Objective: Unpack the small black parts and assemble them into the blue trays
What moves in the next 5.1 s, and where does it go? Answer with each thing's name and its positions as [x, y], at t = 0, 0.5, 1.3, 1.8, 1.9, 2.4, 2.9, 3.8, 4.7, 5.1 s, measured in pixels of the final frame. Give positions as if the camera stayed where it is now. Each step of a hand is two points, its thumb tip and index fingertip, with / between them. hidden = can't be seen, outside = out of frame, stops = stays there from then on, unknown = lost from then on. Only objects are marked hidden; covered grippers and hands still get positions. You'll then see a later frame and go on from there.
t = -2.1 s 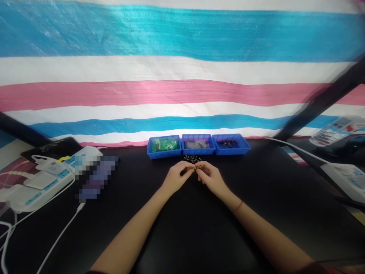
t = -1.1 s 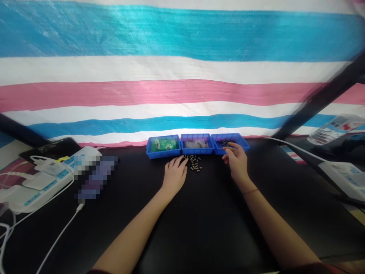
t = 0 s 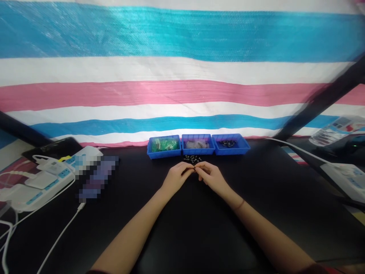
right hand: [196, 169]/[195, 169] [195, 170]/[194, 167] [195, 171]/[196, 169] [195, 171]/[195, 167] [195, 171]/[194, 167] [220, 151]/[223, 145] [212, 157]/[211, 155] [198, 170]/[194, 168] stops

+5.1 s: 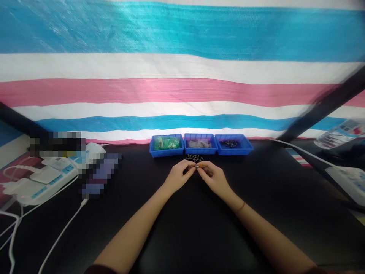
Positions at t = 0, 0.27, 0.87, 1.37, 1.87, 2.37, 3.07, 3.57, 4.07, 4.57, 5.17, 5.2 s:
left hand: [194, 168]/[197, 166] [194, 168]/[196, 166] [194, 168]/[196, 167] [195, 170]/[201, 165] [187, 165]/[189, 158] [193, 169]/[195, 163] stops
right hand: [199, 169]/[196, 166] [198, 170]/[198, 167] [197, 170]/[196, 169] [201, 166]/[199, 163] [225, 149]/[225, 146] [203, 173]/[202, 170] [201, 171]/[198, 170] [201, 171]/[199, 166] stops

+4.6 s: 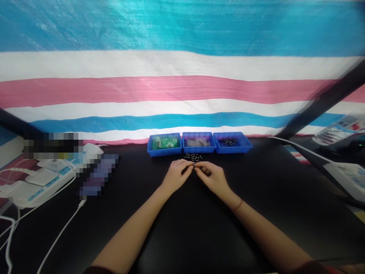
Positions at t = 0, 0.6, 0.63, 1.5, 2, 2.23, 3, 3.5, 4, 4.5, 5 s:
small black part: [194, 165] [194, 164] [194, 164] [195, 164] [204, 157] hidden hidden hidden hidden hidden hidden
right hand: [198, 169]/[195, 166] [198, 170]/[195, 166] [197, 169]/[195, 167] [199, 168]/[197, 165] [207, 159]/[208, 157] [222, 149]/[224, 144] [202, 166]/[198, 164] [198, 169]/[195, 168] stops

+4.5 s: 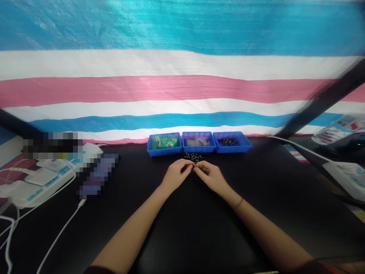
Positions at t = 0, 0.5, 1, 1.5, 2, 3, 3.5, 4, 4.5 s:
small black part: [194, 166] [195, 165] [195, 166] [195, 166] [212, 150] hidden hidden hidden hidden
right hand: [196, 169]/[194, 169] [196, 169]/[194, 168] [197, 169]/[193, 166] [198, 169]/[193, 164] [213, 152]/[214, 148] [200, 165]/[197, 163] [197, 167]/[194, 164] stops

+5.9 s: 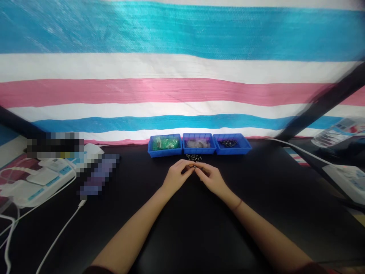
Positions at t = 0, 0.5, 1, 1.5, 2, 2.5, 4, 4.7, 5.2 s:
small black part: [194, 166] [221, 148] hidden hidden hidden hidden hidden hidden hidden
right hand: [197, 170]/[192, 164] [221, 150]/[222, 148] [213, 156]/[214, 153] [199, 171]/[194, 170] [198, 169]/[194, 169] [197, 170]/[193, 167] stops

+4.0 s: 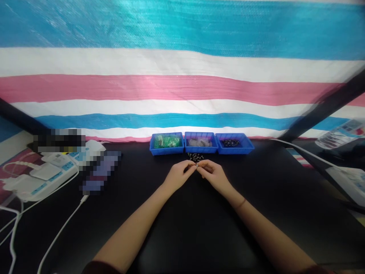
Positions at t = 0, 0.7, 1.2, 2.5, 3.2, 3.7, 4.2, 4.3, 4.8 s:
left hand: [196, 167]/[197, 166] [196, 169]/[196, 165] [195, 167]/[197, 166] [191, 166]/[193, 159] [192, 168]/[195, 161] [194, 169]/[196, 166] [193, 168]/[194, 168] [194, 167]/[195, 168] [195, 169]/[198, 169]
right hand: [198, 168]/[196, 166] [200, 169]/[196, 165] [199, 168]/[194, 163] [226, 150]/[232, 143] [227, 159]/[227, 160] [232, 150]/[233, 148] [227, 152]/[226, 146] [215, 158]/[212, 155] [199, 169]/[197, 168]

